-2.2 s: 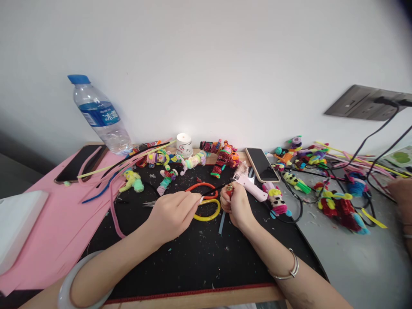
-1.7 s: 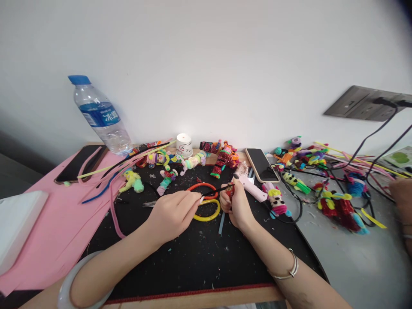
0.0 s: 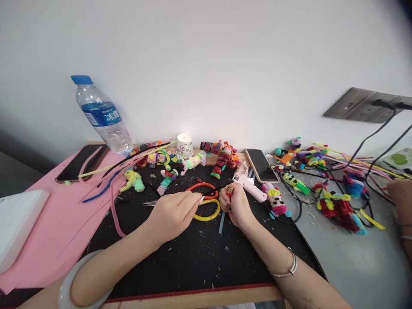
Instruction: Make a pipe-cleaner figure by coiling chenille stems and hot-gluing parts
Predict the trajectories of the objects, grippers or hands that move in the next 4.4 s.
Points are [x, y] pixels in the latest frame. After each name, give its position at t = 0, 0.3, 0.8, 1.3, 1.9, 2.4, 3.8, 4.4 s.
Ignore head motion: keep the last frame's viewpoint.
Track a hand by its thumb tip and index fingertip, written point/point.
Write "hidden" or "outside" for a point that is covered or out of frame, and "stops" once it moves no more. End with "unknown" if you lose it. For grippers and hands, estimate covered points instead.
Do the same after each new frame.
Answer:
black pipe cleaner: [207, 193] [208, 194] [208, 194] [208, 194] [208, 194] [208, 195] [198, 184] [209, 195]
left hand: [199, 201]/[202, 200] [199, 202]/[203, 201] [200, 202]/[202, 201] [199, 202]/[202, 201] [199, 202]/[202, 201] [200, 202]/[202, 202] [188, 191]/[194, 189] [201, 202]/[206, 201]
right hand: [226, 185]/[230, 201] [228, 179]/[231, 200] [227, 183]/[231, 201] [226, 185]/[231, 200] [228, 184]/[233, 199] [227, 185]/[231, 200] [235, 178]/[232, 199] [211, 194]/[211, 199]

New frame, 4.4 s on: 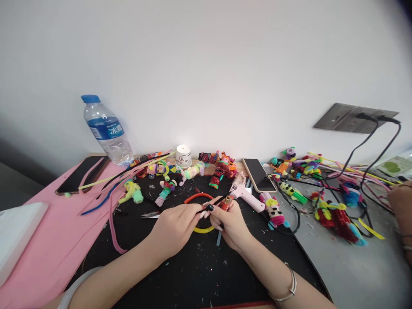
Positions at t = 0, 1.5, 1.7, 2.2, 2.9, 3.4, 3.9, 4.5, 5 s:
left hand: [198, 213]/[203, 212] [193, 211]/[189, 219] [192, 211]/[188, 221] [192, 212]/[190, 219] [194, 213]/[190, 222] stops
right hand: [208, 205]/[208, 210] [226, 193]/[227, 209] [226, 192]/[227, 208] [229, 189]/[228, 211] [226, 192]/[228, 209] [232, 188]/[229, 206] [228, 191]/[231, 211] [225, 196]/[228, 211] [227, 196]/[230, 210]

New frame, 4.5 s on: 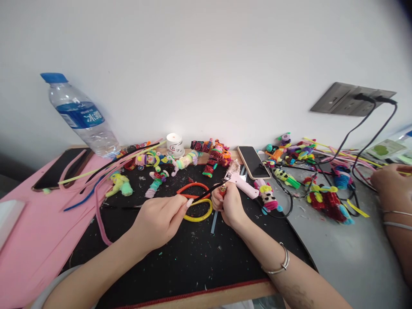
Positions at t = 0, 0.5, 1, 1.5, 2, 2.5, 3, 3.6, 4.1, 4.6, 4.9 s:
black pipe cleaner: [195, 200] [195, 200] [196, 201] [196, 201] [197, 201] [197, 201] [194, 198] [184, 184] [197, 195] [194, 196] [185, 188]
left hand: [185, 203]/[184, 211] [186, 204]/[184, 212] [186, 204]/[185, 212] [187, 204]/[185, 211] [187, 205]/[185, 212] [187, 204]/[186, 211] [184, 201]/[188, 201] [176, 190]/[182, 187] [188, 204]/[195, 198] [194, 200]/[193, 212] [182, 193]/[183, 199]
right hand: [219, 185]/[222, 199] [221, 184]/[224, 198] [221, 185]/[224, 198] [218, 188]/[222, 201] [217, 187]/[221, 201] [215, 190]/[220, 203] [226, 174]/[225, 198] [220, 181]/[214, 192] [199, 193]/[200, 197] [199, 195]/[199, 195] [226, 176]/[215, 194]

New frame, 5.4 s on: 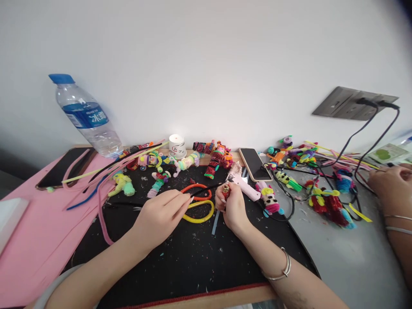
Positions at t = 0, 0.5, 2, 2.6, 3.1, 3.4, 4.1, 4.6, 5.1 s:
black pipe cleaner: [193, 195] [193, 196] [193, 195] [194, 195] [189, 188] [177, 184] [138, 185] [135, 172] [147, 188]
red lighter: [226, 191] [225, 192] [224, 193] [221, 195] [225, 187] [222, 180] [199, 179] [204, 180] [204, 180]
scissors with red and yellow handles: [191, 205] [191, 205] [191, 205] [191, 205] [191, 205] [191, 205] [170, 204] [184, 213] [210, 208]
left hand: [188, 200]/[191, 201] [188, 201]/[190, 202] [188, 203]/[190, 205] [188, 202]/[190, 205] [182, 196]/[185, 196] [171, 190]/[173, 190] [150, 182]/[151, 188] [136, 178]/[137, 185] [145, 190]/[144, 202]
right hand: [224, 183]/[223, 200] [222, 188]/[223, 200] [221, 187]/[223, 200] [219, 187]/[222, 203] [223, 188]/[223, 184] [216, 184]/[216, 179] [206, 195]/[196, 186] [206, 221]/[210, 219] [215, 209]/[216, 225]

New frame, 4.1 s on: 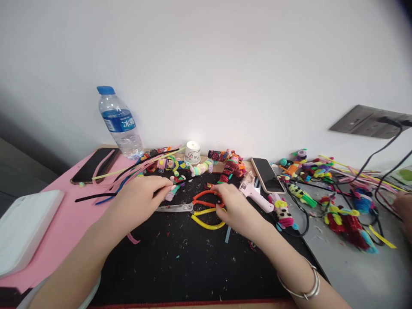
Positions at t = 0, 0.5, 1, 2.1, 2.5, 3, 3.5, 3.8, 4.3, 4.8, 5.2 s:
black pipe cleaner: [161, 188] [160, 176] [170, 191] [171, 204] [171, 205] [171, 206] [177, 208] [178, 209] [176, 209] [177, 204] [178, 207]
scissors with red and yellow handles: [192, 209] [204, 219] [232, 216] [220, 212] [219, 213] [220, 211] [218, 209] [217, 209] [216, 209] [225, 216] [219, 216]
left hand: [172, 186]/[171, 192] [162, 181]/[160, 188] [169, 193]/[166, 205] [166, 207]/[161, 219] [167, 209]/[160, 221] [168, 211]/[158, 221] [174, 213]/[168, 223] [175, 212]/[170, 222] [171, 214]/[168, 224] [176, 205]/[169, 216] [177, 209]/[170, 221]
right hand: [221, 203]/[211, 193] [220, 228]/[224, 227] [232, 218]/[230, 233] [214, 225]/[226, 233] [216, 224]/[225, 232] [216, 222]/[226, 232] [213, 210]/[225, 235] [213, 208]/[224, 233] [213, 210]/[223, 232] [223, 215]/[228, 244] [217, 213]/[223, 243]

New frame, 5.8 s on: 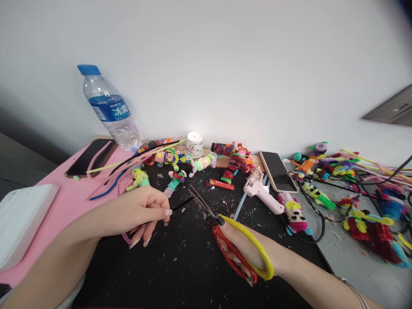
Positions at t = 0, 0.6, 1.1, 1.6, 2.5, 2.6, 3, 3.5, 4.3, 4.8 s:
black pipe cleaner: [174, 209] [171, 209] [172, 209] [172, 209] [160, 180] [159, 177] [155, 172] [153, 170] [156, 167] [153, 174]
scissors with red and yellow handles: [219, 221] [218, 221] [218, 220] [215, 219] [236, 216] [236, 215] [224, 225] [203, 247] [165, 232] [166, 231]
left hand: [169, 212]/[163, 224] [169, 212]/[161, 223] [169, 211]/[162, 224] [169, 211]/[161, 224] [159, 186]/[153, 195] [158, 183]/[152, 192] [154, 179]/[151, 185] [153, 176]/[150, 184] [153, 172]/[155, 175] [149, 180]/[151, 176]
right hand: [217, 219]/[225, 251] [218, 221]/[221, 249] [218, 219]/[222, 248] [212, 219]/[220, 248] [234, 222]/[242, 246] [235, 225]/[242, 245] [230, 241]/[237, 242] [213, 271]/[219, 261] [180, 248]/[180, 239] [199, 179]/[197, 178]

